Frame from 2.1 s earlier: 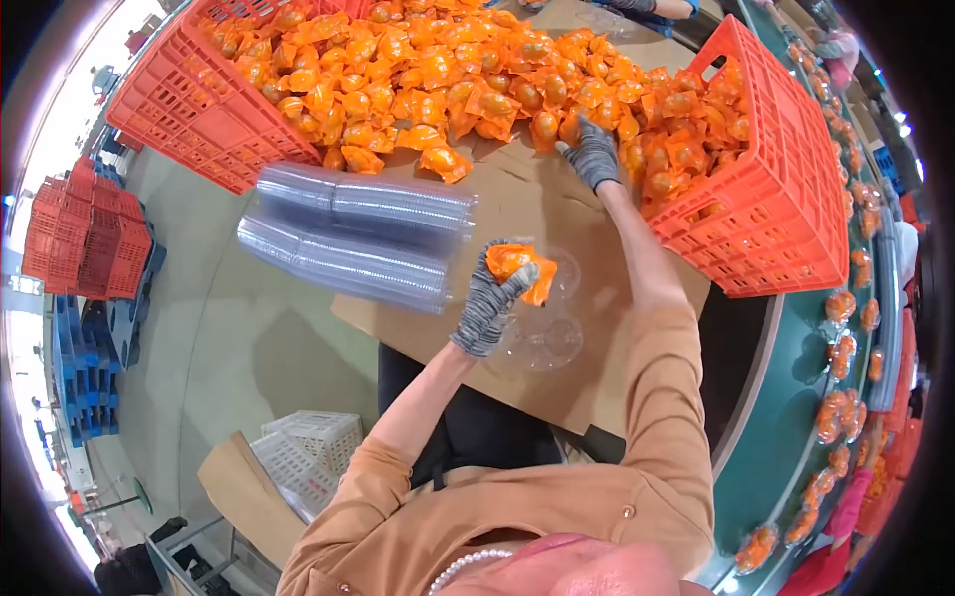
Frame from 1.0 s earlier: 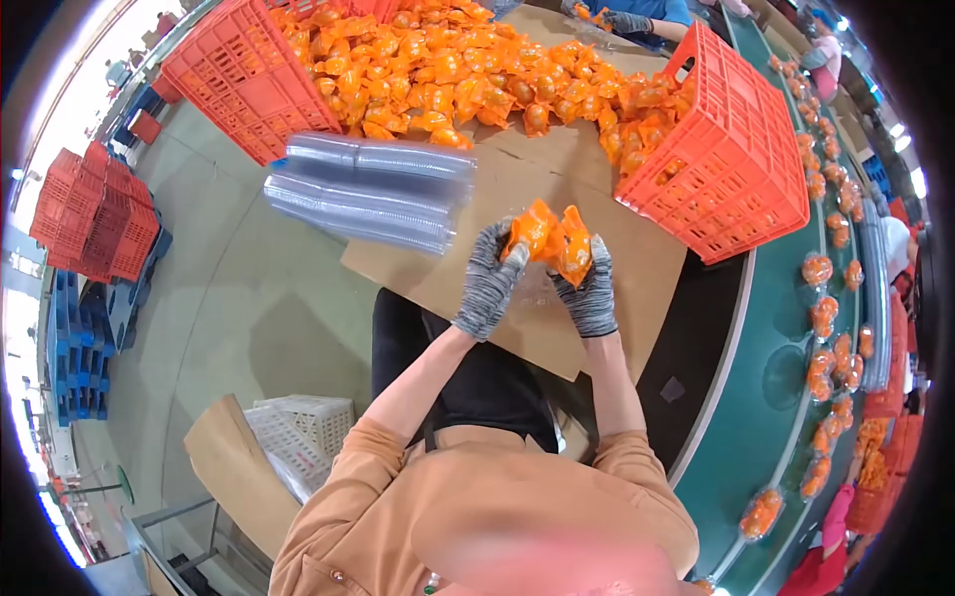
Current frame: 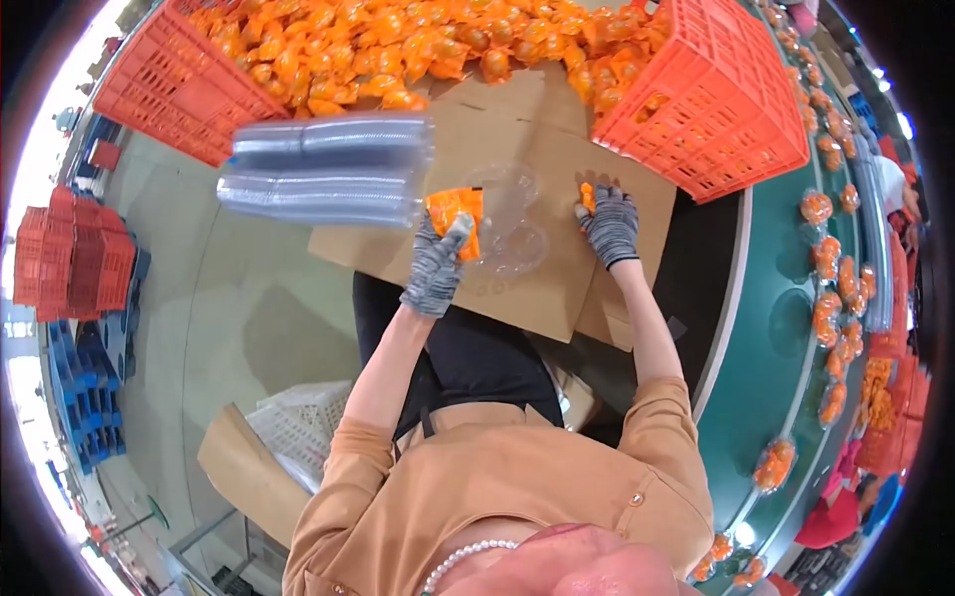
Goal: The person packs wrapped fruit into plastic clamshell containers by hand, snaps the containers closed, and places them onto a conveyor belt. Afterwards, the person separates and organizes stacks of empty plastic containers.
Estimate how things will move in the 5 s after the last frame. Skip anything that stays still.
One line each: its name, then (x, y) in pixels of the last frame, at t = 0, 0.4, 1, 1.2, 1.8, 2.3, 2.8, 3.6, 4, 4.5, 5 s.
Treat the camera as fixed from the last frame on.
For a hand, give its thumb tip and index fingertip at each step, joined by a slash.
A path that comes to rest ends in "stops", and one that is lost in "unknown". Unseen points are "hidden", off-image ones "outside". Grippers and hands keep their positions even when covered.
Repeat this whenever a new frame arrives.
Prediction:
clear plastic clamshell container: (504, 221) (504, 221) (515, 206) (513, 201) (515, 198) (524, 199) (495, 215) (486, 238) (484, 241) (499, 231) (769, 264)
orange-wrapped fruit: (455, 218) (486, 229) (505, 226) (504, 227) (501, 218) (504, 213) (482, 228) (469, 236) (469, 239) (487, 232) (756, 277)
orange-wrapped fruit: (589, 198) (552, 222) (525, 228) (527, 222) (515, 215) (516, 209) (496, 228) (485, 241) (485, 243) (505, 234) (786, 260)
left hand: (467, 222)/(460, 201) (502, 227)/(483, 219) (507, 227)/(504, 211) (508, 228)/(505, 210) (524, 229)/(492, 194) (524, 229)/(499, 194) (511, 228)/(482, 188) (480, 254)/(491, 248) (492, 257)/(491, 251) (486, 246)/(498, 251) (537, 250)/(546, 255)
right hand: (581, 208)/(597, 188) (535, 214)/(539, 203) (521, 252)/(532, 218) (524, 244)/(539, 212) (527, 246)/(531, 212) (584, 135)/(552, 132) (485, 207)/(475, 189) (476, 231)/(460, 213) (476, 239)/(459, 220) (485, 246)/(488, 210) (780, 293)/(778, 255)

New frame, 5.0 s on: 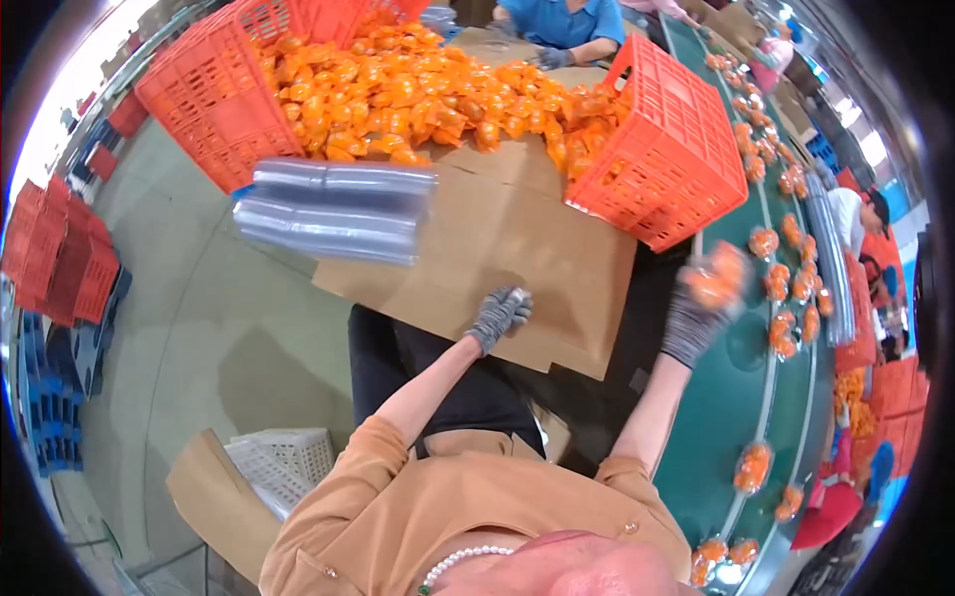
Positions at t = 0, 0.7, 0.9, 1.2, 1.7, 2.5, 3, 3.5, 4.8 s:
clear plastic clamshell container: hidden hidden (416, 229) (458, 258) (483, 238) (469, 194) (475, 214) (481, 258) (481, 258)
orange-wrapped fruit: hidden hidden hidden hidden hidden hidden (495, 149) (506, 185) (514, 195)
left hand: (522, 288)/(528, 293) (408, 228)/(403, 210) (409, 226)/(406, 209) (411, 227)/(404, 199) (482, 278)/(480, 253) (507, 257)/(501, 218) (491, 266)/(490, 255) (500, 211)/(501, 173) (516, 170)/(508, 158)
right hand: (725, 293)/(720, 267) (412, 264)/(412, 247) (430, 259)/(427, 251) (489, 285)/(480, 272) (508, 280)/(508, 267) (490, 139)/(494, 137) (494, 156)/(500, 151) (503, 196)/(505, 179) (540, 148)/(537, 146)

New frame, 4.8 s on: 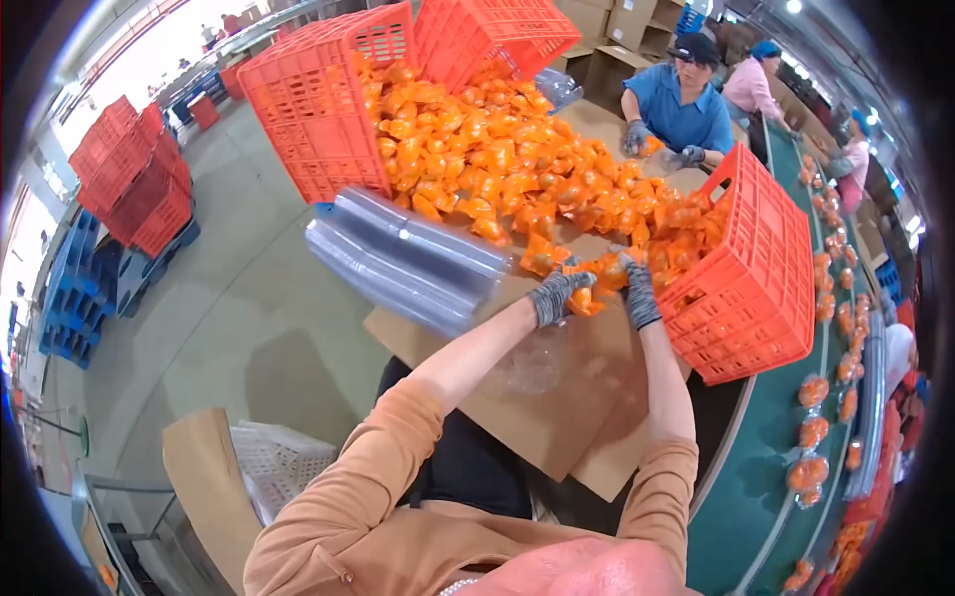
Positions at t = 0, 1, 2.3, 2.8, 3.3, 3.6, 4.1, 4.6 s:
clear plastic clamshell container: (530, 352) (530, 352) (544, 348) (551, 352) (534, 361) (533, 365) (524, 358) (528, 369)
orange-wrapped fruit: (583, 299) (599, 288) (529, 356) (530, 370) (525, 369) (525, 371) (519, 358) (520, 367)
orange-wrapped fruit: (615, 270) (626, 276) (544, 366) (545, 370) (541, 370) (539, 370) (532, 364) (534, 378)
left hand: (592, 276)/(588, 259) (607, 270)/(609, 259) (534, 361)/(529, 334) (550, 389)/(547, 351) (547, 383)/(542, 345) (548, 387)/(539, 345) (539, 382)/(524, 334) (527, 388)/(539, 389)
right hand: (622, 255)/(619, 252) (628, 265)/(629, 257) (547, 382)/(558, 363) (586, 374)/(583, 367) (541, 342)/(535, 332) (533, 342)/(525, 326) (530, 353)/(522, 333) (528, 373)/(521, 351)

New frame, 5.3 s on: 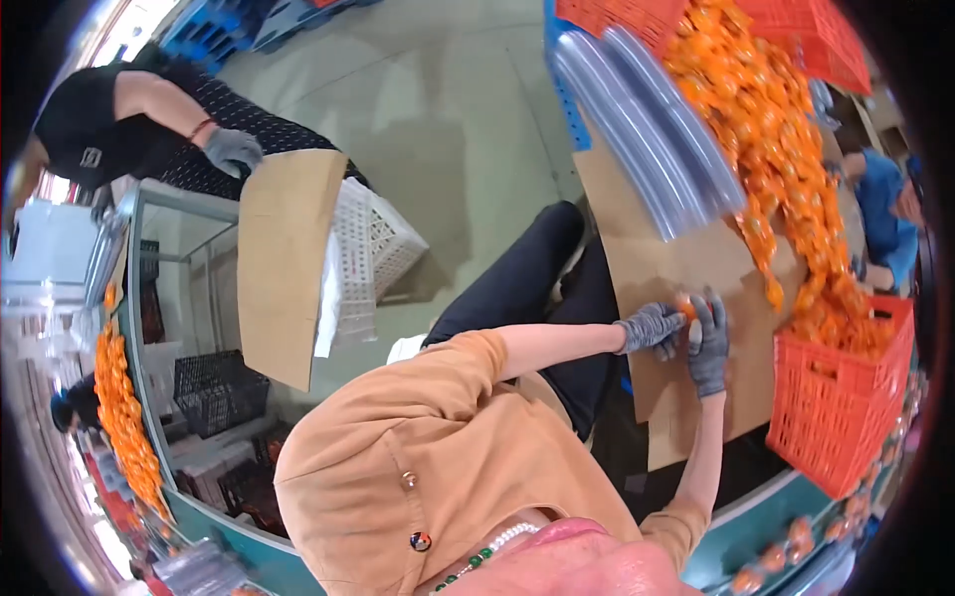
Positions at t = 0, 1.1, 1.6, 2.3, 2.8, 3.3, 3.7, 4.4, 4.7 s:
clear plastic clamshell container: (685, 313) (735, 537) hidden hidden hidden hidden hidden hidden hidden
orange-wrapped fruit: (685, 308) (729, 541) hidden hidden hidden hidden hidden hidden hidden
orange-wrapped fruit: (692, 319) (748, 534) hidden hidden hidden hidden hidden hidden hidden
clear plastic clamshell container: hidden hidden hidden (698, 240) (719, 282) (723, 327) stops
orange-wrapped fruit: (773, 292) (773, 292) (773, 292) (773, 292) (773, 292) (771, 295) (747, 303) (726, 274) (705, 285)
orange-wrapped fruit: (766, 249) (766, 249) (766, 249) (766, 249) (766, 249) (766, 249) (766, 249) (766, 249) (784, 262)
left hand: (683, 321)/(685, 327) (674, 348)/(672, 356) (687, 306)/(696, 300) (704, 228)/(717, 215) (702, 223)/(716, 213) (711, 310)/(738, 296) (736, 314)/(765, 281) (737, 259)/(741, 259) (722, 288)/(720, 276)
right hand: (696, 321)/(698, 298) (734, 519)/(757, 522) (752, 450)/(758, 444) (676, 262)/(685, 246) (698, 308)/(708, 292) (761, 301)/(785, 290) (768, 294)/(759, 287) (762, 263)/(783, 247) (779, 262)/(784, 260)

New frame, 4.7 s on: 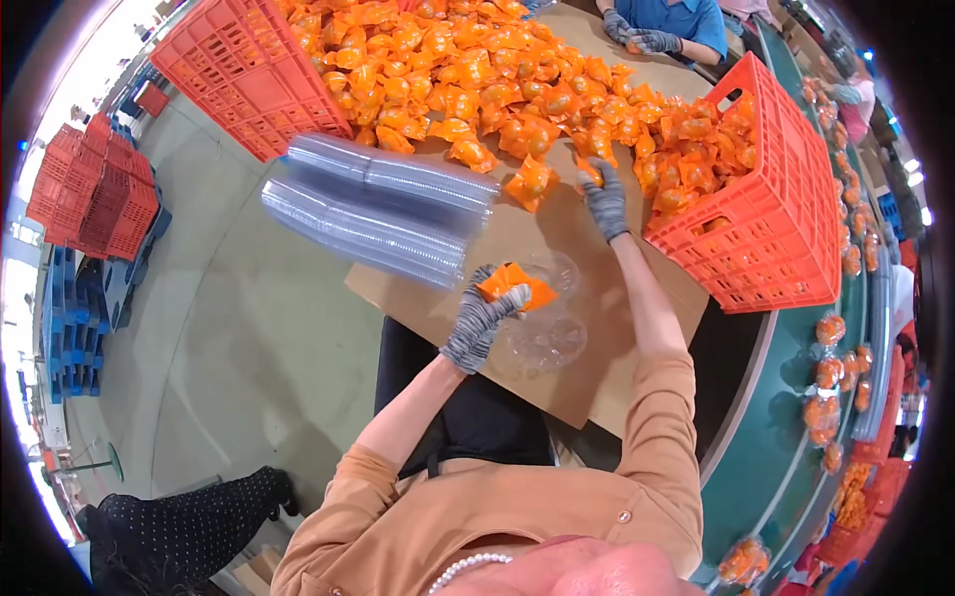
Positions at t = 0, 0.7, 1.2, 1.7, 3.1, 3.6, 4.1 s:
clear plastic clamshell container: (546, 313) (546, 313) (546, 313) (546, 313) (570, 311) (541, 315) (520, 337)
orange-wrapped fruit: (516, 288) (537, 349) (543, 309) (537, 316) (548, 317) (542, 314) (527, 315)
orange-wrapped fruit: (588, 168) (572, 332) (583, 329) (584, 313) (564, 316) (552, 318) (538, 326)
left hand: (519, 291)/(514, 276) (533, 367)/(540, 334) (556, 320)/(546, 302) (544, 324)/(548, 306) (570, 336)/(555, 295) (564, 334)/(545, 282) (539, 349)/(512, 293)
right hand: (582, 175)/(587, 166) (570, 344)/(583, 321) (573, 340)/(594, 318) (574, 323)/(595, 304) (620, 268)/(611, 260) (550, 284)/(540, 271) (536, 324)/(527, 301)

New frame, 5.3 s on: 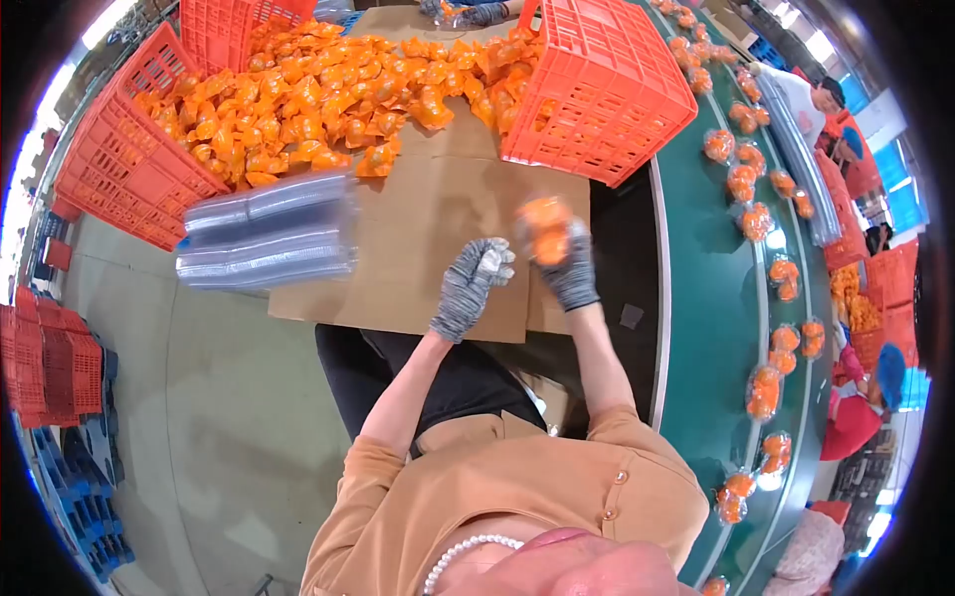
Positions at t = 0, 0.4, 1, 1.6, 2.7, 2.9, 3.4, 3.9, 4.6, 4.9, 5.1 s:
clear plastic clamshell container: hidden hidden (349, 229) (407, 238) (427, 223) stops
orange-wrapped fruit: (379, 158) (379, 158) (379, 158) (379, 158) (420, 202) (411, 209) (405, 228) (402, 228) (431, 245) stops
orange-wrapped fruit: hidden hidden hidden hidden hidden hidden hidden hidden hidden (379, 136) (410, 128)
left hand: (488, 256)/(499, 251) (436, 271)/(435, 260) (334, 244)/(326, 224) (414, 267)/(407, 238) (434, 223)/(395, 190) (426, 226)/(394, 206) (404, 225)/(399, 212) (412, 225)/(393, 219) (439, 245)/(425, 229) (436, 252)/(426, 234) (437, 251)/(424, 241)
right hand: (568, 215)/(547, 203) (613, 214)/(604, 199) (362, 269)/(357, 256) (432, 275)/(425, 254) (425, 212)/(420, 195) (420, 211)/(414, 197) (426, 200)/(426, 181) (424, 215)/(420, 201) (388, 125)/(397, 106) (386, 143)/(387, 123) (412, 142)/(409, 122)

